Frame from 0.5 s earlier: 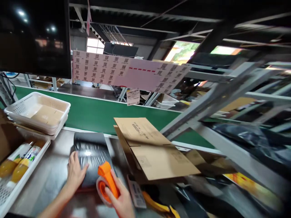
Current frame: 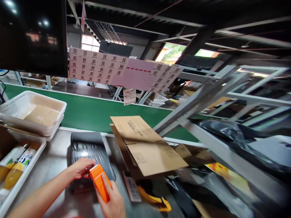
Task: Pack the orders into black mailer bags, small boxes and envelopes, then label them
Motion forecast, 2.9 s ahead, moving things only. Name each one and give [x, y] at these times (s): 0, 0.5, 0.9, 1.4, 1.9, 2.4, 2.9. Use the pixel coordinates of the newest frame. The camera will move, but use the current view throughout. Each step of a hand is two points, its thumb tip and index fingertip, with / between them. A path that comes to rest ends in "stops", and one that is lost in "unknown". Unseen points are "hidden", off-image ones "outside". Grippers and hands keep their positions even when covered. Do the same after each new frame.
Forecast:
black mailer bag parcel: [89, 159] [89, 159] [89, 151] [90, 157] [90, 156] [93, 158] [99, 162]
orange tape dispenser: [100, 182] [92, 141] [89, 121] [94, 159] [94, 196] [97, 192] [97, 192]
left hand: [98, 160]/[93, 166] [89, 122]/[87, 123] [88, 135]/[85, 136] [93, 133]/[88, 135] [88, 162]/[91, 155] unknown
right hand: [100, 188]/[101, 173] [94, 169]/[97, 159] [92, 155]/[96, 150] [96, 184]/[98, 176] outside/[94, 197] unknown

